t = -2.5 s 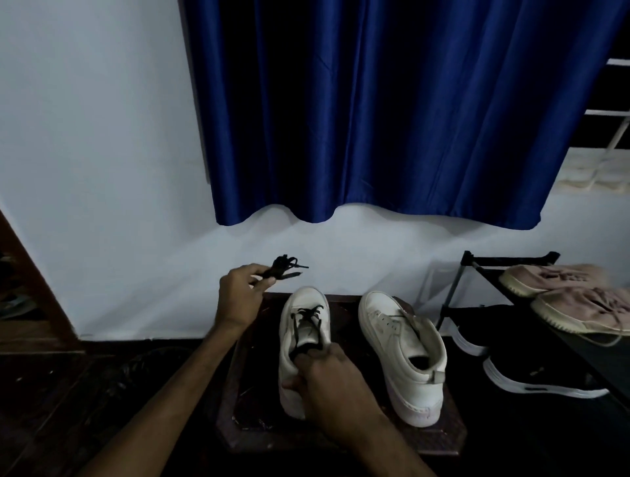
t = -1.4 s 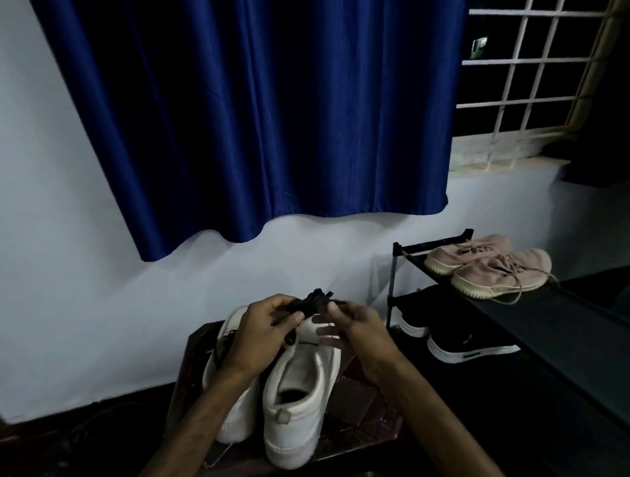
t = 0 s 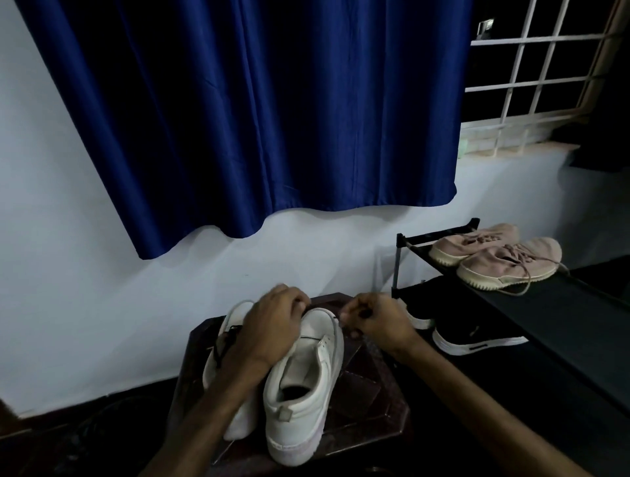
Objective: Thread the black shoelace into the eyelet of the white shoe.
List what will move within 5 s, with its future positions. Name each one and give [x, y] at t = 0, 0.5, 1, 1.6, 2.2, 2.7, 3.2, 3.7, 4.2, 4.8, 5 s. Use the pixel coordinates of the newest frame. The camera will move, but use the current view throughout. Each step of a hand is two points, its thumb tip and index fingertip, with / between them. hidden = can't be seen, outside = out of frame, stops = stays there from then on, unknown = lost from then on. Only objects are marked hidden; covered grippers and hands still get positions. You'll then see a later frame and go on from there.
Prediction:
black shoelace: [360, 314] [354, 332] [341, 329] [323, 321] [319, 321] [310, 328] [307, 324] [310, 328] [291, 348] [326, 339] [318, 339]
white shoe: [303, 388] [317, 382] [315, 384] [316, 388] [311, 389] [311, 391] [312, 393] [325, 393] [328, 400] [335, 396] [334, 394]
left hand: [299, 303]/[309, 302] [325, 340]/[326, 338] [321, 339]/[326, 339] [294, 331]/[301, 328] [308, 344]/[300, 350] [286, 344]/[287, 343] [288, 333]/[288, 337] [292, 341]/[290, 339] [252, 330]/[255, 322] [301, 332]/[298, 335] [255, 319]/[264, 323]
right hand: [343, 320]/[343, 320] [340, 342]/[336, 341] [340, 337]/[334, 339] [310, 328]/[313, 330] [297, 295]/[298, 306] [300, 336]/[306, 338] [295, 337]/[298, 337] [286, 340]/[320, 346] [308, 363]/[304, 352] [347, 339]/[352, 326] [359, 336]/[355, 321]

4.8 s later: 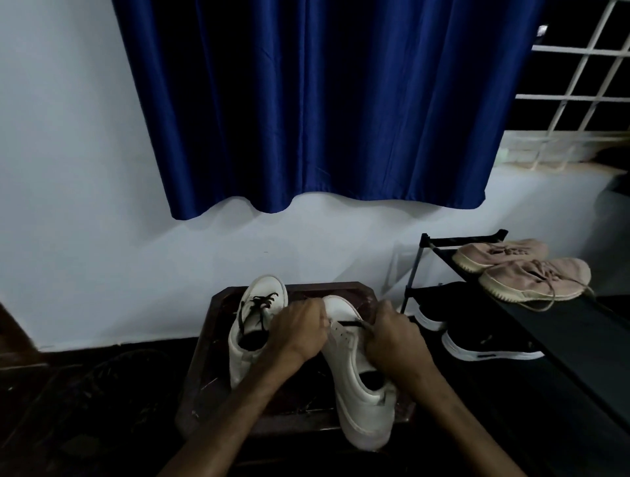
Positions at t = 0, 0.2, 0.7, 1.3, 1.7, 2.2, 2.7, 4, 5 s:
black shoelace: [348, 324] [342, 322] [345, 322] [345, 324] [340, 323] [350, 324] [342, 324] [370, 232] outside
left hand: [325, 313]/[322, 315] [284, 293]/[292, 299] [272, 269]/[268, 271] [329, 320]/[319, 314] [277, 268]/[274, 277] [344, 322]/[317, 338] [307, 281]/[301, 294] [295, 176]/[293, 176] outside
right hand: [369, 327]/[376, 315] [382, 325]/[379, 311] [378, 326]/[378, 312] [376, 325]/[377, 313] [367, 324]/[374, 319] [373, 328]/[390, 338] [348, 311]/[350, 297] [375, 116]/[362, 117] outside

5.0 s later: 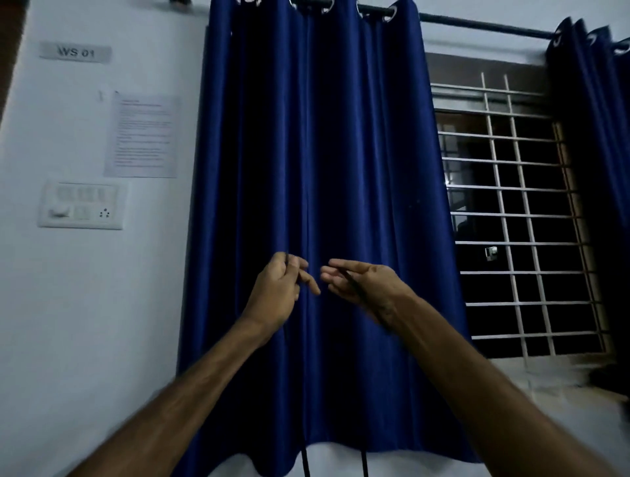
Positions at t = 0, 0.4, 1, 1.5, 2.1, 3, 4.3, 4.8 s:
black shoelace: [360, 364] [356, 381] outside outside outside [374, 330] [356, 311] outside
left hand: [293, 253]/[307, 263] [291, 237]/[316, 250] outside outside outside [323, 211]/[321, 212] [348, 203]/[341, 203] [267, 252]/[269, 256]
right hand: [338, 276]/[327, 265] [345, 260]/[336, 281] outside outside outside [356, 230]/[350, 244] [352, 209]/[352, 207] [399, 244]/[395, 243]

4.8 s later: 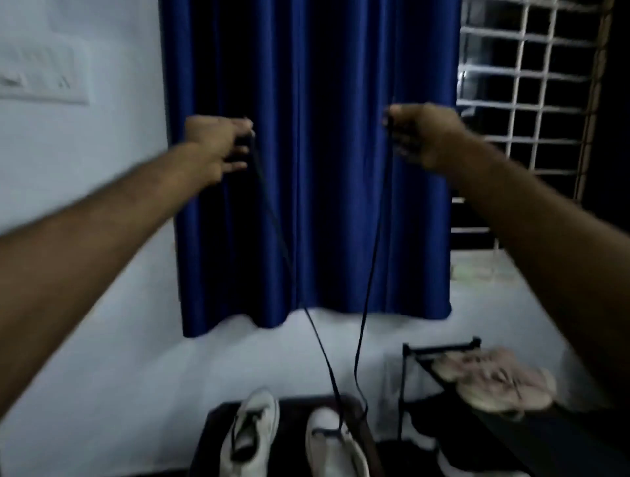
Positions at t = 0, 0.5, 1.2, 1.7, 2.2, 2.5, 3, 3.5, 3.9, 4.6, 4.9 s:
black shoelace: [340, 413] [332, 446] [322, 446] [320, 447] [321, 444] [316, 446] [308, 444] [301, 442] [312, 435] [224, 398] outside
white shoe: [335, 452] [335, 452] outside outside outside outside outside outside outside outside outside
left hand: [249, 122]/[252, 127] [200, 229]/[202, 229] [315, 440]/[303, 470] [310, 443]/[313, 462] [315, 451]/[317, 451] [304, 438]/[302, 436] [283, 420]/[291, 421] [287, 392]/[287, 393] [297, 406]/[296, 424] [43, 378]/[56, 381] [204, 415]/[185, 457]
right hand: [391, 117]/[387, 116] [372, 240]/[366, 242] [331, 452]/[325, 452] [320, 453]/[320, 454] [324, 441]/[328, 455] [315, 452]/[322, 465] [320, 458]/[344, 451] [325, 456]/[337, 456] [326, 458]/[340, 458] [328, 456]/[341, 460] [319, 414]/[330, 409]

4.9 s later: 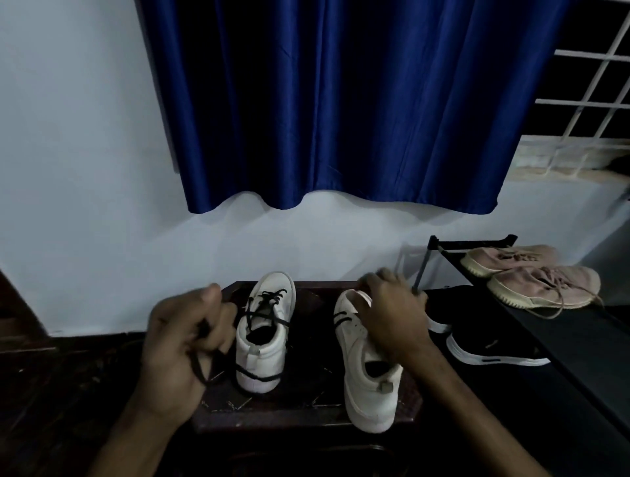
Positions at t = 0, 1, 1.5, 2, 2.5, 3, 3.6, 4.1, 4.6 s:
black shoelace: [261, 377] [351, 226] [311, 263] [286, 275] [372, 314] [379, 316] [378, 316] [382, 316] [383, 316]
left hand: [207, 299]/[189, 343] [341, 276]/[321, 281] [259, 156]/[255, 148] [293, 188]/[309, 178] [370, 312]/[374, 310] [373, 312]/[374, 316] [375, 317]/[374, 319] [376, 311]/[372, 315] [376, 311]/[377, 309]
right hand: [346, 293]/[358, 288] [340, 150]/[327, 144] [329, 284]/[327, 276] [341, 287]/[335, 287] [368, 328]/[382, 334] [395, 323]/[382, 319] [389, 319]/[382, 319] stops

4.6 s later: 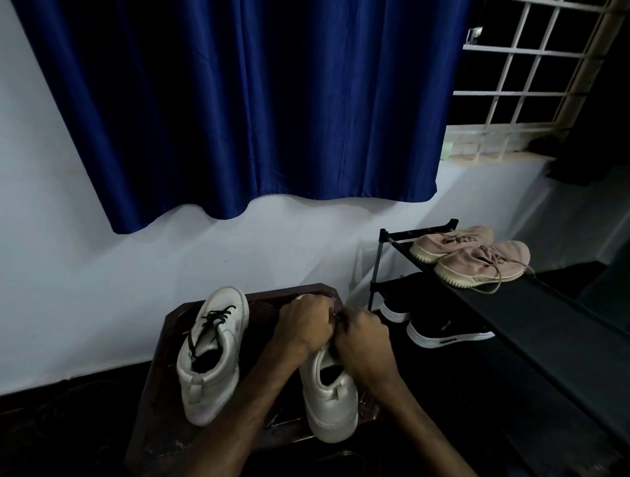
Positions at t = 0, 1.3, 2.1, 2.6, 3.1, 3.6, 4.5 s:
black shoelace: [337, 317] [335, 325] [327, 331] [326, 330] [325, 328] [326, 328] [318, 317]
white shoe: [329, 374] [306, 363] [298, 360] stops
left hand: [329, 313]/[331, 310] [329, 336]/[332, 325] [319, 334]/[316, 317] [320, 332]/[319, 317] [325, 332]/[319, 319] [328, 332]/[304, 295] [320, 333]/[295, 290]
right hand: [341, 320]/[338, 321] [333, 333]/[337, 341] [343, 346]/[340, 342] [337, 346]/[337, 345] [338, 339]/[337, 336] [337, 348]/[339, 342] [326, 333]/[332, 332]

